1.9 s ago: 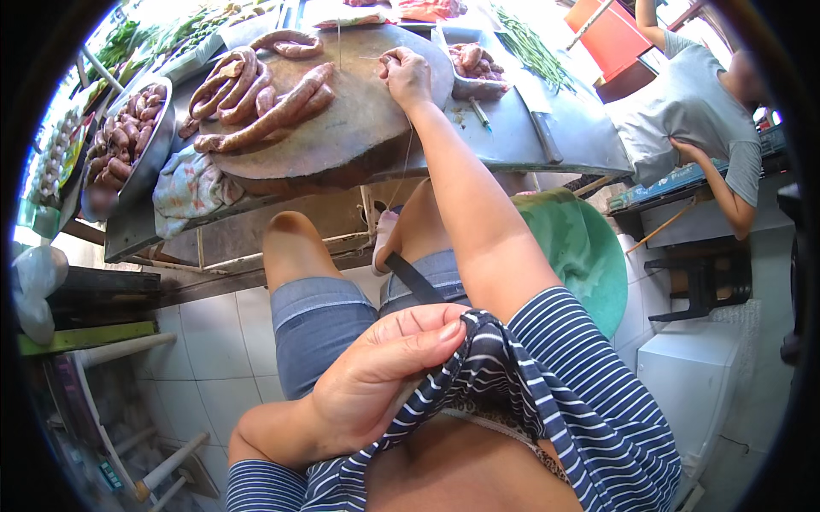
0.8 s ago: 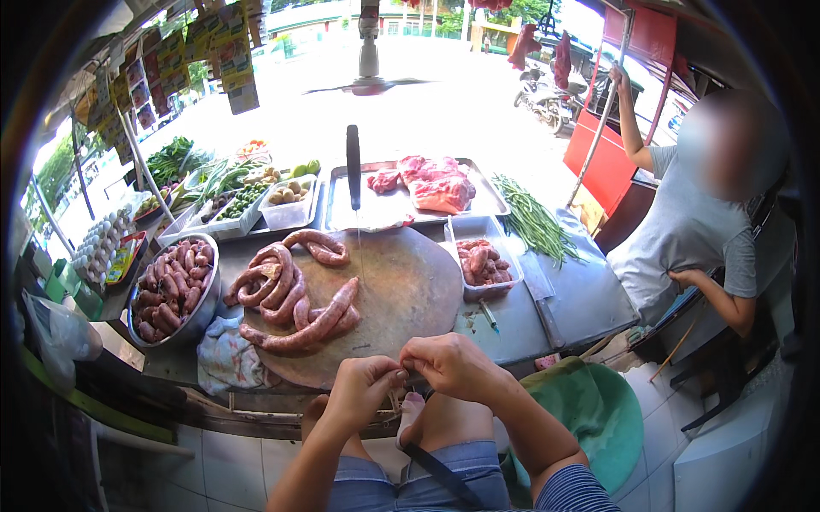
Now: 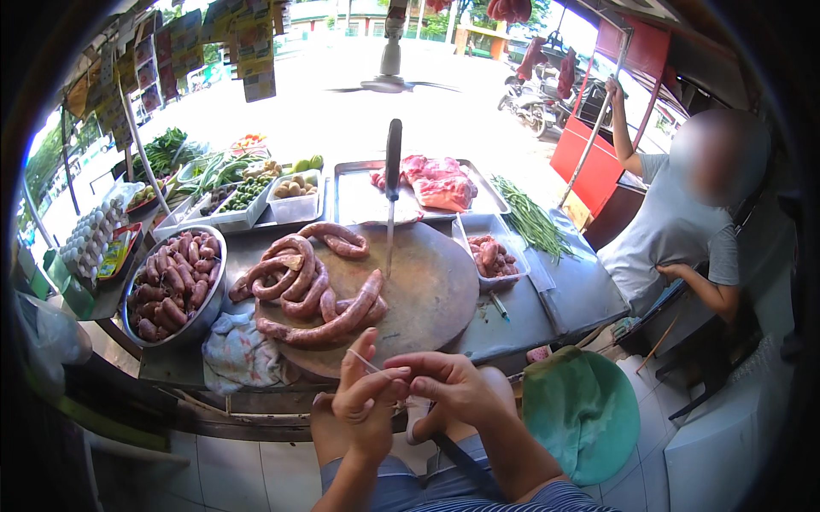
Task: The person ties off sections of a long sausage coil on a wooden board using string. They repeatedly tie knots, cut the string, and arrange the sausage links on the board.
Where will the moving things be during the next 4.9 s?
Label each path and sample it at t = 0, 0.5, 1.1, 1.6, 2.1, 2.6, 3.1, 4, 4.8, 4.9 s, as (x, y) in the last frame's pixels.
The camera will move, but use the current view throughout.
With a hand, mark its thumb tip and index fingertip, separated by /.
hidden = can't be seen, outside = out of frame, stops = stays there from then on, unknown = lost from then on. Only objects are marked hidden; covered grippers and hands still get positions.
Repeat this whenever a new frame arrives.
long raw pink sausage: (331, 332) (331, 332) (331, 332) (331, 332) (331, 332) (331, 332) (331, 332) (331, 332) (325, 334) (311, 317)
thin white string: (374, 369) (382, 371) (446, 356) (460, 353) (434, 361) (455, 367) (437, 363) (440, 367) (419, 403) (423, 399)
left hand: (403, 384)/(402, 369) (398, 386)/(397, 372) (456, 373)/(462, 360) (445, 350)/(462, 353) (438, 372)/(435, 362) (449, 375)/(450, 351) (441, 370)/(442, 363) (466, 383)/(452, 347) (368, 275)/(352, 270) (350, 248)/(341, 248)
right hand: (414, 377)/(397, 361) (402, 383)/(396, 380) (457, 365)/(456, 366) (470, 351)/(471, 352) (445, 367)/(449, 368) (453, 371)/(456, 371) (447, 358)/(444, 365) (434, 365)/(430, 361) (417, 413)/(408, 404) (422, 408)/(411, 398)

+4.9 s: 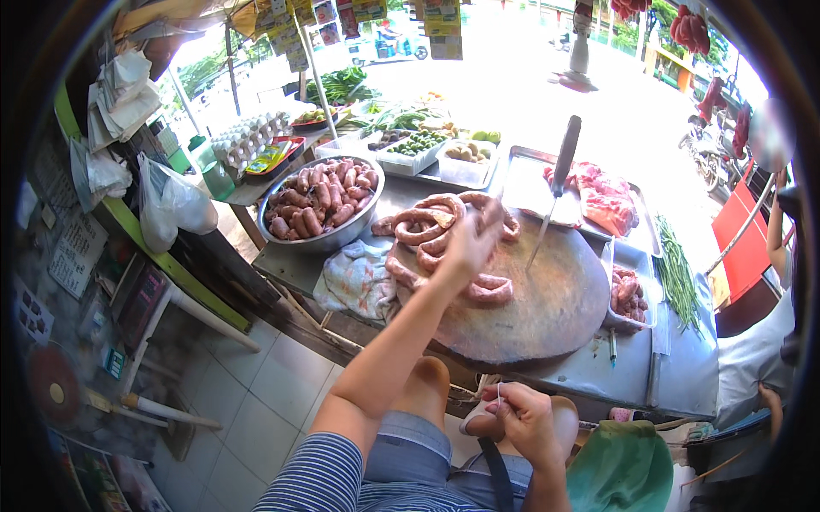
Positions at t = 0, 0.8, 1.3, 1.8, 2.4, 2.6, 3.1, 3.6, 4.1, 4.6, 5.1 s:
long raw pink sausage: (439, 275) (467, 331) (465, 330) (462, 332) (450, 325) (452, 327) (456, 316) (468, 319) (471, 323) (481, 331) (470, 320)
thin white string: (498, 397) (590, 367) (578, 365) (559, 338) (551, 369) (547, 373) (532, 367) (591, 325) (584, 335) (593, 304) (539, 258)
left hand: (501, 226)/(492, 224) (533, 376)/(546, 346) (531, 379)/(545, 350) (555, 344)/(566, 309) (547, 373)/(549, 386) (546, 379)/(547, 389) (521, 310)/(533, 323) (532, 312)/(542, 324) (546, 329)/(539, 347) (518, 260)/(520, 270) (521, 243)/(522, 242)
right hand: (493, 404)/(489, 390) (586, 366)/(590, 348) (574, 362)/(573, 357) (559, 353)/(557, 350) (552, 375)/(557, 369) (549, 379)/(556, 369) (538, 388)/(528, 369) (651, 331)/(641, 326) (630, 280)/(622, 277) (621, 259)/(609, 262) (558, 259)/(559, 259)

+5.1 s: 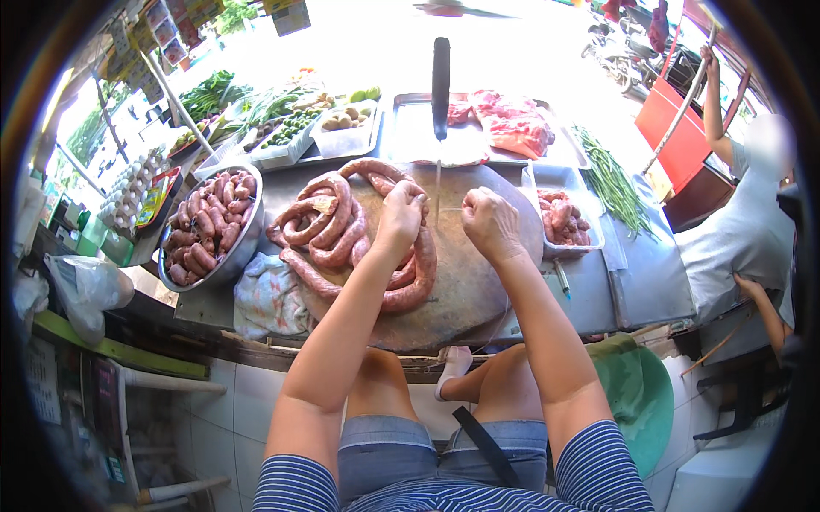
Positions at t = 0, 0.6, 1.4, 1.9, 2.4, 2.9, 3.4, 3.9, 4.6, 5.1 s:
long raw pink sausage: (395, 301) (371, 302) stops
thin white string: (448, 210) (473, 279) (469, 291) (467, 283) (477, 277) (483, 283) (483, 286) (480, 285) stops
left hand: (423, 199)/(424, 198) (462, 287)/(458, 285) (461, 294)/(466, 304) (456, 290)/(463, 300) (461, 287)/(468, 297) (474, 296)/(479, 302) (473, 296)/(477, 304) (471, 296)/(474, 304) stops
right hand: (470, 205)/(472, 204) (481, 276)/(481, 276) (483, 248)/(482, 249) (481, 244)/(483, 245) (487, 243)/(488, 245) (488, 247)/(489, 245) (486, 250)/(487, 247) (485, 251)/(486, 247) (481, 255)/(482, 250) (481, 256)/(482, 251)

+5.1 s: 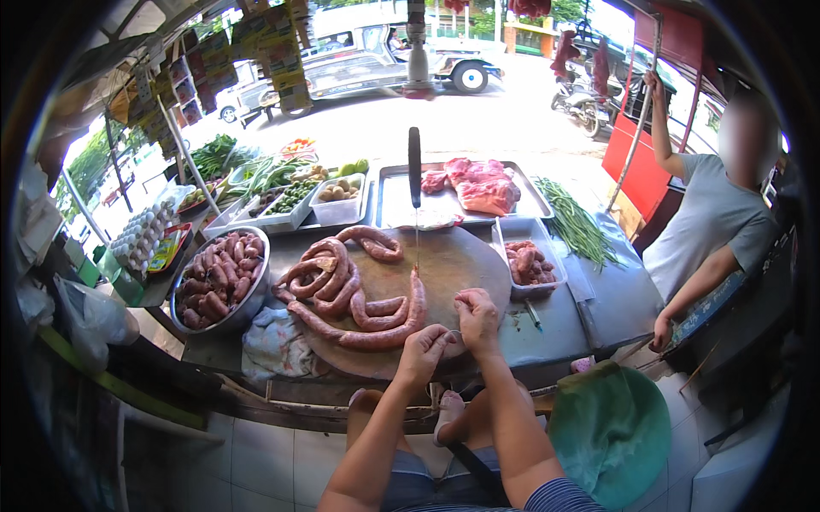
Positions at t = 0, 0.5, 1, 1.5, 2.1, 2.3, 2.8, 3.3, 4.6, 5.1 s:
thin white string: (456, 330) (452, 329) (454, 329) (454, 329) (470, 317) (483, 297) (458, 293) (460, 294) (459, 299) (457, 303)
left hand: (448, 336)/(452, 342) (447, 336)/(452, 341) (450, 335)/(453, 340) (449, 336)/(453, 342) (436, 305)/(445, 306) (449, 293)/(461, 287) (444, 296)/(453, 289) (447, 294)/(454, 289) (450, 301)/(459, 297) (450, 302)/(458, 298)
right hand: (458, 302)/(459, 298) (457, 301)/(459, 298) (457, 303)/(458, 299) (457, 304)/(458, 299) (465, 292)/(461, 289) (486, 286)/(478, 282) (464, 293)/(463, 286) (463, 292)/(463, 285) (466, 301)/(464, 290) (466, 301)/(463, 291)

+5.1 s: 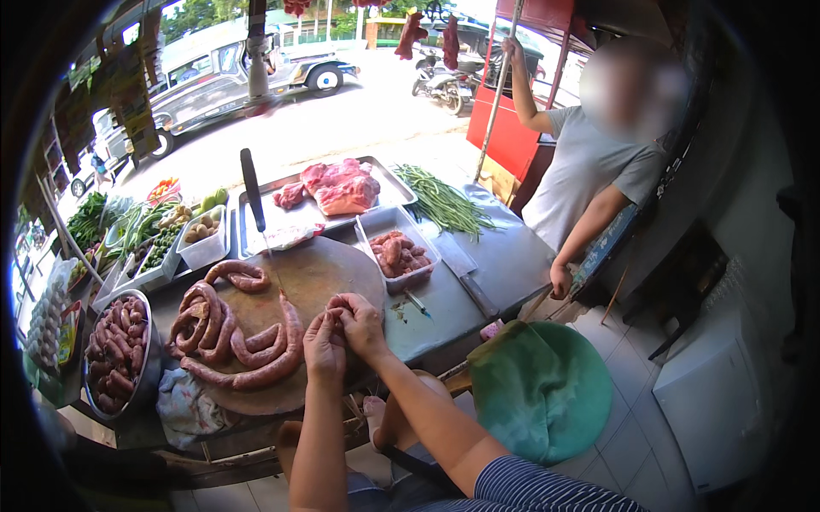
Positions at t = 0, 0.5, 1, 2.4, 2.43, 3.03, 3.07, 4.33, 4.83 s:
thin white string: (334, 314) (335, 314) (334, 313) (335, 313) (333, 314) hidden hidden (355, 313) (362, 318)
left hand: (327, 315)/(334, 309) (325, 316)/(332, 311) (322, 316)/(329, 310) (323, 319)/(331, 313) (324, 318)/(332, 313) (335, 316)/(338, 306) (336, 314)/(340, 305) (335, 328)/(342, 326) (332, 346)/(343, 348)
right hand: (343, 309)/(337, 300) (341, 311)/(336, 302) (338, 309)/(335, 300) (342, 311)/(337, 302) (342, 311)/(337, 302) (342, 306)/(341, 301) (344, 305)/(342, 301) (397, 287)/(410, 295) (366, 294)/(381, 291)

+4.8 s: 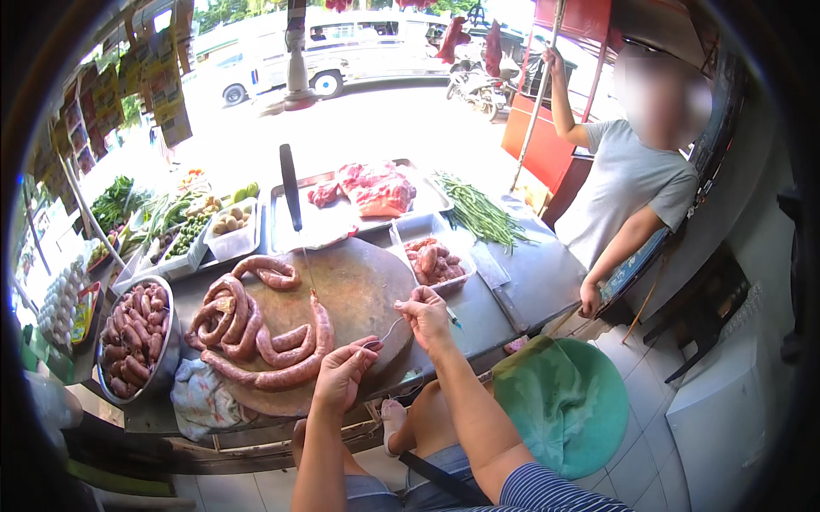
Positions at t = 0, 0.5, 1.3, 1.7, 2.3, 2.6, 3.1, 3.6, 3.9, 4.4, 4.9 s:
thin white string: (393, 325) (389, 325) (386, 334) (380, 333) (379, 334) (379, 333) (373, 337) (375, 345) (394, 343) (392, 345) (357, 386)
left hand: (361, 351)/(372, 354) (355, 347)/(366, 350) (354, 356)/(364, 359) (344, 351)/(355, 354) (344, 351)/(355, 354) (343, 352)/(353, 356) (344, 355)/(352, 352) (337, 356)/(349, 352) (345, 361)/(357, 354) (356, 365)/(367, 359) (330, 373)/(343, 368)
right hand: (399, 301)/(414, 299) (397, 286)/(410, 285) (385, 312)/(398, 314) (380, 308)/(392, 312) (383, 306)/(392, 309) (379, 307)/(390, 310) (382, 311)/(392, 313) (377, 335)/(376, 323) (358, 361)/(351, 359) (371, 371)/(364, 369) (375, 397)/(374, 397)

